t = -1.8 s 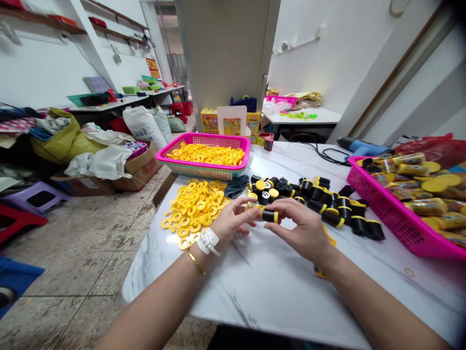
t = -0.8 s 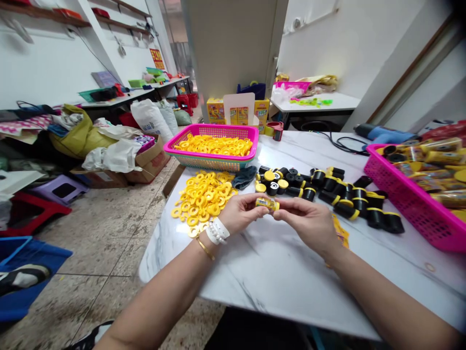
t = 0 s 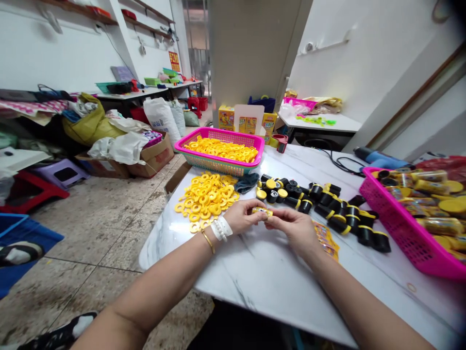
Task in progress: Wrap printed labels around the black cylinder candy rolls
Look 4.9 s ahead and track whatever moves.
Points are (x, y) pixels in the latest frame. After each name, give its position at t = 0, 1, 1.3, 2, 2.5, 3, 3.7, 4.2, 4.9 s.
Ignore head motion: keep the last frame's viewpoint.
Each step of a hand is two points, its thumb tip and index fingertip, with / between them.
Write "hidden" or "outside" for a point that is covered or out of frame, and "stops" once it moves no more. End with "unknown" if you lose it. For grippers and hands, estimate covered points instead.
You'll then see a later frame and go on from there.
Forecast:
black candy roll with yellow cap: (264, 213) (271, 222) (273, 221) outside hidden hidden hidden hidden hidden
yellow printed label sleeve: (261, 212) (270, 222) (271, 220) outside hidden hidden hidden hidden hidden
yellow printed label sleeve: hidden hidden hidden hidden (315, 229) (271, 225) (276, 212) (270, 214) (262, 209)
left hand: (272, 216)/(269, 213) (271, 210)/(272, 222) (270, 214)/(274, 225) (284, 226)/(274, 233) (279, 230)/(275, 234) (278, 221)/(271, 230) (269, 208)/(268, 220) (273, 211)/(268, 216) (265, 205)/(264, 208)
right hand: (267, 218)/(267, 214) (278, 222)/(277, 215) (280, 221)/(277, 215) outside (322, 229)/(318, 226) (278, 227)/(274, 219) (280, 205)/(281, 219) (272, 211)/(268, 222) (282, 203)/(280, 198)

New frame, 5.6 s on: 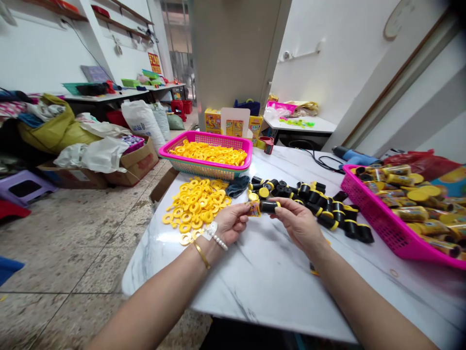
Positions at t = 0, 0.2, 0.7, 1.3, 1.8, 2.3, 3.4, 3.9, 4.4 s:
black candy roll with yellow cap: (269, 207) (268, 208) (268, 211) (259, 216) (266, 217) (262, 215) (262, 217) (269, 225) (267, 227)
yellow printed label sleeve: (254, 208) (255, 208) (257, 210) (254, 215) (262, 216) (259, 214) (260, 216) (267, 225) (265, 226)
left hand: (250, 206)/(254, 204) (252, 206)/(255, 205) (254, 207)/(257, 209) (270, 219)/(267, 215) (266, 215)/(262, 212) (268, 222)/(269, 214) (265, 213)/(263, 215) (266, 215)/(265, 224) (265, 212)/(267, 229)
right hand: (275, 208)/(271, 200) (272, 211)/(270, 203) (270, 214)/(271, 207) (266, 224)/(262, 209) (269, 223)/(269, 212) (267, 224)/(267, 215) (268, 220)/(262, 212) (273, 225)/(273, 218) (272, 226)/(270, 216)

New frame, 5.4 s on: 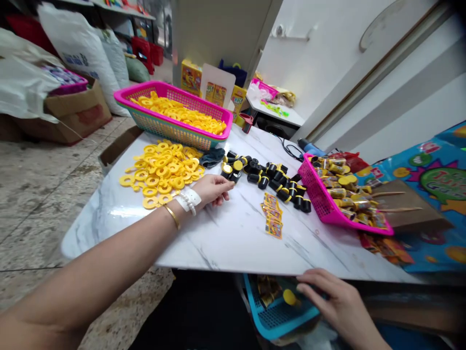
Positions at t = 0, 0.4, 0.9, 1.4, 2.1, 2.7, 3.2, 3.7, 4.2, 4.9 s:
yellow printed label sleeve: hidden hidden hidden (274, 227) (271, 222) (235, 182) (235, 198) (245, 186) (240, 184) (231, 181)
left hand: (235, 184)/(232, 190) (225, 181)/(223, 183) (233, 189)/(230, 191) (240, 196)/(236, 199) (242, 196)/(238, 201) (238, 179)/(235, 182) (243, 191)/(235, 197) (235, 173)/(231, 186) (241, 187)/(236, 194) (233, 179)/(229, 181)
right hand: (303, 284)/(299, 283) (229, 175)/(235, 162) (257, 186)/(259, 176) (275, 225)/(274, 222) (274, 218)/(273, 220) (238, 186)/(237, 183) (237, 193)/(237, 201) (250, 179)/(250, 196) (245, 184)/(241, 193) (251, 190)/(254, 184)

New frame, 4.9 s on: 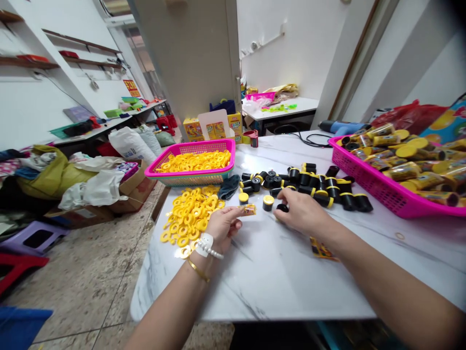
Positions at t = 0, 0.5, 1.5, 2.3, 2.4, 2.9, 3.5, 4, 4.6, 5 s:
black candy roll with yellow cap: (282, 208) (266, 231) (261, 212) (258, 208) (257, 210) (253, 213) (253, 213) (252, 213) (256, 219) (256, 225)
yellow printed label sleeve: (248, 210) (245, 209) (250, 212) (250, 208) (246, 208) (249, 212) (250, 213) (248, 213) (253, 218) (255, 223)
left hand: (248, 207)/(247, 209) (245, 207)/(245, 208) (247, 207)/(246, 209) (248, 205)/(244, 206) (251, 208)/(245, 202) (252, 209)/(251, 207) (253, 209)/(253, 209) (252, 212)/(252, 208) (250, 212)/(252, 215) (252, 211)/(256, 222)
right hand: (277, 209)/(277, 201) (271, 235)/(254, 226) (259, 220)/(262, 209) (262, 216)/(259, 199) (261, 218)/(261, 203) (261, 218)/(258, 213) stops

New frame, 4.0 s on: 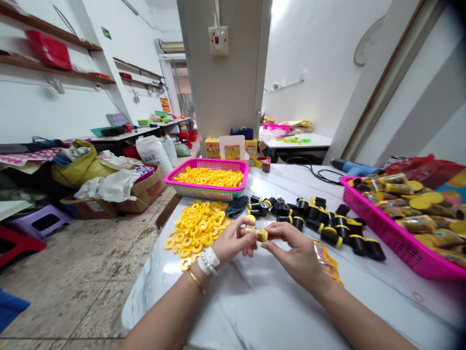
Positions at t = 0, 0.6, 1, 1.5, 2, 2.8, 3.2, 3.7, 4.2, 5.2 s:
black candy roll with yellow cap: (260, 234) (263, 240) (264, 247) (274, 282) hidden hidden hidden hidden hidden hidden
yellow printed label sleeve: (256, 233) (260, 240) (261, 245) (272, 279) hidden hidden hidden hidden hidden hidden
yellow printed label sleeve: hidden hidden hidden hidden hidden (328, 289) (270, 240) (264, 239) (266, 230) (254, 234)
left hand: (260, 233)/(259, 229) (258, 232)/(258, 237) (261, 232)/(262, 245) (266, 248)/(278, 260) (270, 241)/(264, 248) (270, 246)/(268, 254) (270, 246)/(270, 243) (256, 233)/(254, 240) (254, 227)/(256, 229) (256, 229)/(255, 231)
right hand: (264, 243)/(265, 235) (266, 242)/(262, 236) (267, 242)/(266, 237) (291, 300)/(290, 295) unknown

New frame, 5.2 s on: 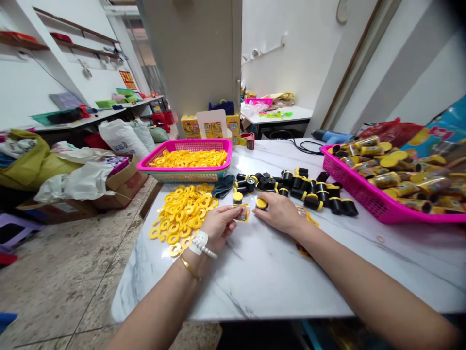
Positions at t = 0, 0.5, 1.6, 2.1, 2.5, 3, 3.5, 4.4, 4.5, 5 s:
black candy roll with yellow cap: (262, 203) (256, 203) (256, 203) (244, 213) (244, 213) (245, 211) (249, 219) (261, 243) (270, 258) outside
yellow printed label sleeve: (242, 212) (236, 206) (244, 203) (240, 213) (242, 213) (242, 211) (247, 218) (259, 243) (271, 256) (344, 345)
left hand: (244, 207)/(243, 210) (236, 204)/(234, 205) (238, 198)/(238, 203) (252, 211)/(249, 210) (243, 207)/(245, 211) (249, 215)/(251, 207) (241, 204)/(249, 218) (255, 229)/(262, 242) (267, 241)/(272, 260) (285, 251)/(277, 253)
right hand: (258, 207)/(260, 203) (254, 207)/(250, 195) (251, 210)/(253, 198) (250, 217)/(246, 198) (251, 217)/(249, 210) (249, 215)/(251, 207) (253, 218)/(250, 209) (264, 248)/(264, 241) (273, 264)/(272, 257) outside

